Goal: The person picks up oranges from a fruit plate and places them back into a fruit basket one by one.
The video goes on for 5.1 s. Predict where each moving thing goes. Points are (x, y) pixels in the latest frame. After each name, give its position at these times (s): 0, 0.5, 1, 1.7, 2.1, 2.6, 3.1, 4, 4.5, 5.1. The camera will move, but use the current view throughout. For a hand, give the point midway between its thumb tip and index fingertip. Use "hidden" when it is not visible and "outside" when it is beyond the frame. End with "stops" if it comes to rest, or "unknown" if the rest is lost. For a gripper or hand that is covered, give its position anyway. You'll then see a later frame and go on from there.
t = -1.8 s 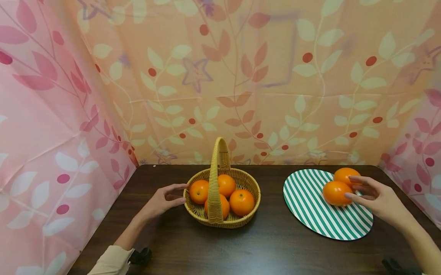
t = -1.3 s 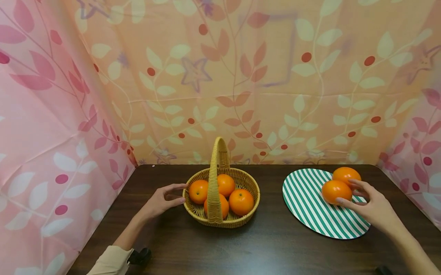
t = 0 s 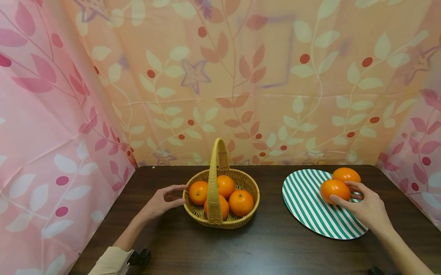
orange: (335, 192) (326, 187) (302, 177) (274, 167) (262, 166) (248, 173) (244, 179) stops
right hand: (340, 191) (331, 186) (307, 175) (278, 165) (266, 165) (252, 171) (248, 176) (283, 177) (312, 176) (342, 173)

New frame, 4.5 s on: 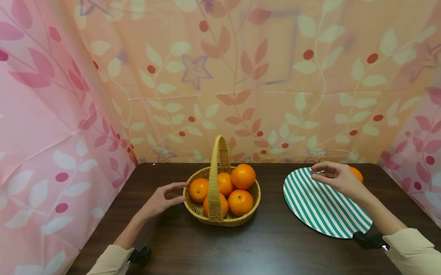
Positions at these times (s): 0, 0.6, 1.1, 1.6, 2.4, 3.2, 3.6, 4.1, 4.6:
orange: (351, 178) (351, 178) (351, 178) (351, 178) (348, 179) (347, 176) (329, 168) (308, 166) (298, 169)
right hand: (314, 174) (344, 172) (362, 170) (365, 167) (353, 173) (350, 172) (332, 165) (312, 163) (302, 165)

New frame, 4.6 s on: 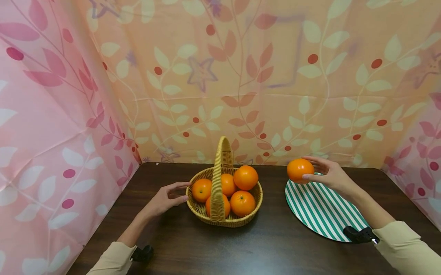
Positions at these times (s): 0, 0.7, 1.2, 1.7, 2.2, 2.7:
orange: (300, 171) (276, 174) (259, 184) (240, 200) (236, 201) (234, 201)
right hand: (304, 168) (280, 171) (261, 181) (241, 199) (236, 201) (235, 201)

